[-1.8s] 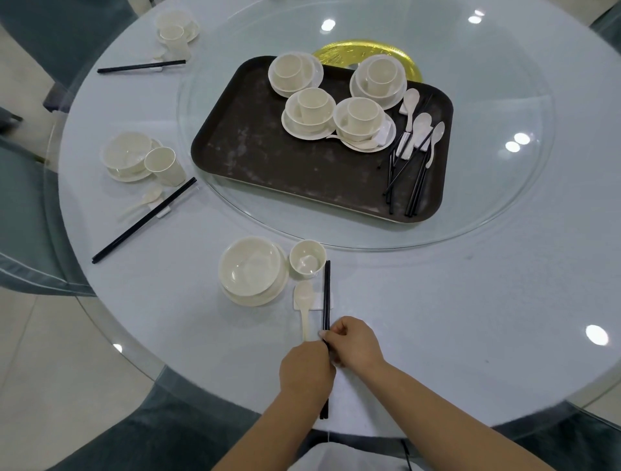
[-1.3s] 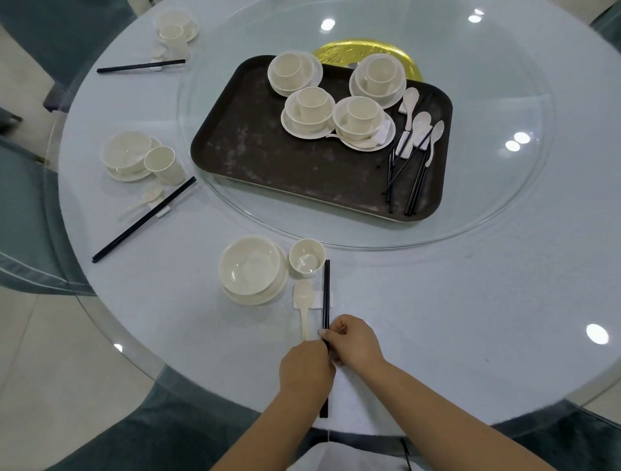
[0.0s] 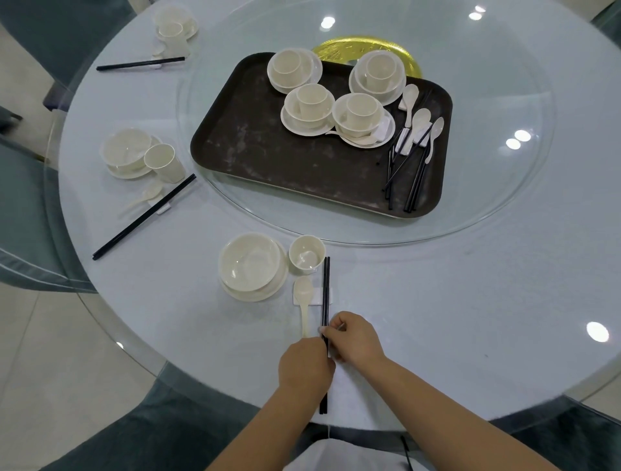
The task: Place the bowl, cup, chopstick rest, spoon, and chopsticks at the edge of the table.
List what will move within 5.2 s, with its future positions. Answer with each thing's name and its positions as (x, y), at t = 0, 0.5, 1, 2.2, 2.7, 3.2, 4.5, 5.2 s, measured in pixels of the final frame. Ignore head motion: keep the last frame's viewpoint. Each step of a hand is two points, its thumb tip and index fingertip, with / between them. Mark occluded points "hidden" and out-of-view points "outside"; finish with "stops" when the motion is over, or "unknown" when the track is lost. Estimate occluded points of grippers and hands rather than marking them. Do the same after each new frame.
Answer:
round glass turntable: (366, 101) (366, 101) (366, 101) (374, 102) (373, 101) (370, 102) (379, 105) (358, 98)
dark brown serving tray: (324, 133) (324, 133) (324, 133) (324, 133) (333, 135) (353, 141) (399, 138) (389, 139)
left hand: (325, 347)/(321, 354) (325, 348)/(322, 358) (325, 345)/(321, 357) (311, 214)/(305, 211) (319, 215)/(311, 197) (333, 213)/(321, 193) (393, 246)/(378, 230) (388, 411)/(374, 423)
right hand: (323, 326)/(330, 335) (322, 327)/(329, 334) (323, 326)/(330, 334) (381, 237)/(386, 201) (408, 240)/(401, 201) (451, 224)/(448, 192) (420, 224)/(433, 195) (447, 361)/(431, 344)

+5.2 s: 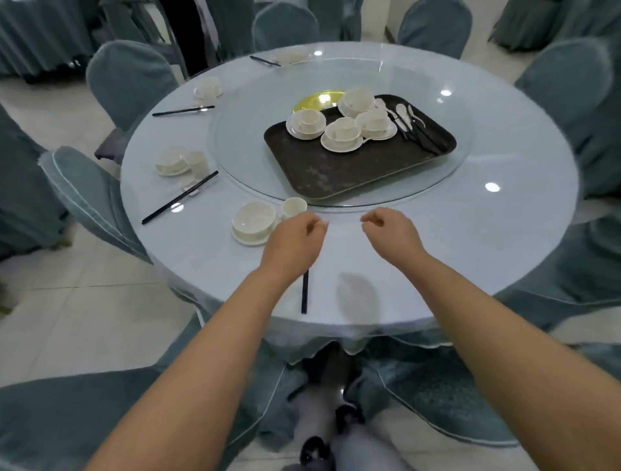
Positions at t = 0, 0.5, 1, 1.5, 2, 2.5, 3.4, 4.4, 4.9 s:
left hand: (323, 217)/(319, 235) (478, 255)/(461, 272) outside outside outside (558, 175)/(549, 186) (501, 150)/(498, 155) (366, 164)/(367, 169) (346, 150)/(325, 163)
right hand: (367, 222)/(361, 220) (513, 264)/(496, 260) outside outside outside (574, 179)/(568, 181) (524, 133)/(522, 141) (422, 154)/(429, 161) (419, 154)/(429, 155)

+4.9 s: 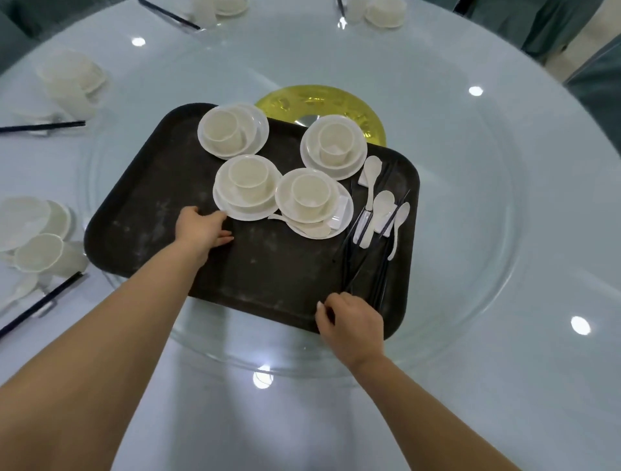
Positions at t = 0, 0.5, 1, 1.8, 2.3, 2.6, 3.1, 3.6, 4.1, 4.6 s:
white bowl on saucer: (247, 189) (239, 200) (208, 247) (180, 455) (173, 422) stops
small white cup: (249, 178) (240, 189) (207, 236) (177, 450) (168, 430) (167, 432) (173, 425) (250, 418) (262, 411) (263, 412)
left hand: (225, 213)/(193, 209) (217, 223)/(205, 212) (184, 285)/(175, 263) outside/(138, 456) (123, 467)/(118, 431) (102, 462)/(124, 434) (140, 457)/(158, 419) (221, 448)/(238, 425) (224, 440)/(247, 409) (227, 368)/(236, 348)
right hand: (320, 304)/(329, 320) (327, 304)/(335, 319) (323, 309)/(331, 329) (211, 461)/(220, 452) (212, 455)/(221, 421) (201, 454)/(198, 412) (211, 440)/(172, 432) (271, 441)/(261, 411) (305, 410)/(293, 387) (378, 364)/(374, 326)

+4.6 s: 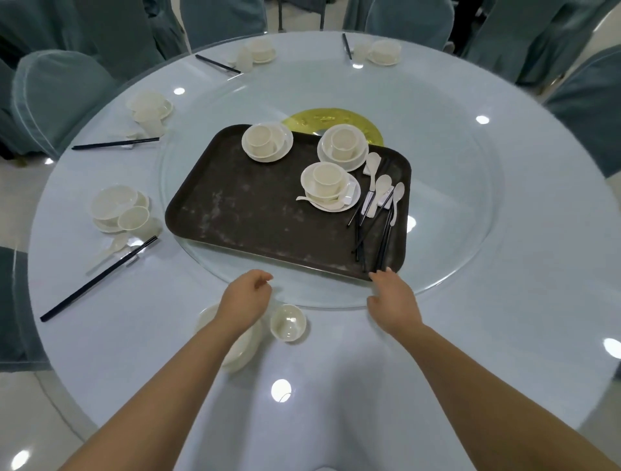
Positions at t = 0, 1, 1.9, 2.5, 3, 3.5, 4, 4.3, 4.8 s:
white chopstick rest: (384, 199) (384, 199) (374, 197) (376, 197) (379, 190) (375, 194) (331, 230) (280, 292) (278, 347)
left hand: (264, 284)/(270, 275) (309, 253)/(310, 254) (307, 255)/(312, 254) (310, 256)/(314, 255) (313, 257)/(316, 255) (312, 255)/(316, 254) (300, 270)/(307, 274) (268, 284)/(288, 302) (261, 354)/(267, 342)
right hand: (375, 294)/(373, 270) (387, 219)/(386, 210) (377, 208)/(382, 206) (387, 207)/(383, 201) (389, 217)/(379, 205) (380, 194)/(383, 206) (339, 225)/(332, 225) (290, 288)/(282, 286) (299, 347)/(296, 332)

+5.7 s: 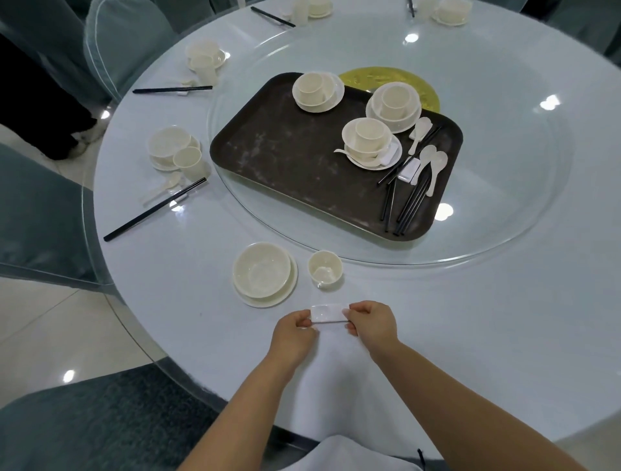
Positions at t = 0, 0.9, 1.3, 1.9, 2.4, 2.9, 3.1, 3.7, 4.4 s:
white soup spoon: (436, 170) (436, 170) (436, 170) (434, 175) (432, 176) (395, 188) (367, 204) (329, 273) (324, 322)
left hand: (312, 333)/(323, 315) (303, 282)/(308, 280) (345, 208)/(353, 211) (372, 210)/(374, 214) (370, 209)/(373, 212) (371, 210)/(379, 219) (355, 219)/(366, 228) (325, 290)/(329, 300) (320, 335)/(320, 353)
right hand: (345, 311)/(347, 310) (374, 272)/(376, 284) (417, 210)/(412, 216) (433, 187)/(435, 189) (433, 185)/(431, 195) (397, 199)/(396, 212) (371, 223)/(371, 238) (335, 285)/(336, 294) (328, 333)/(328, 344)

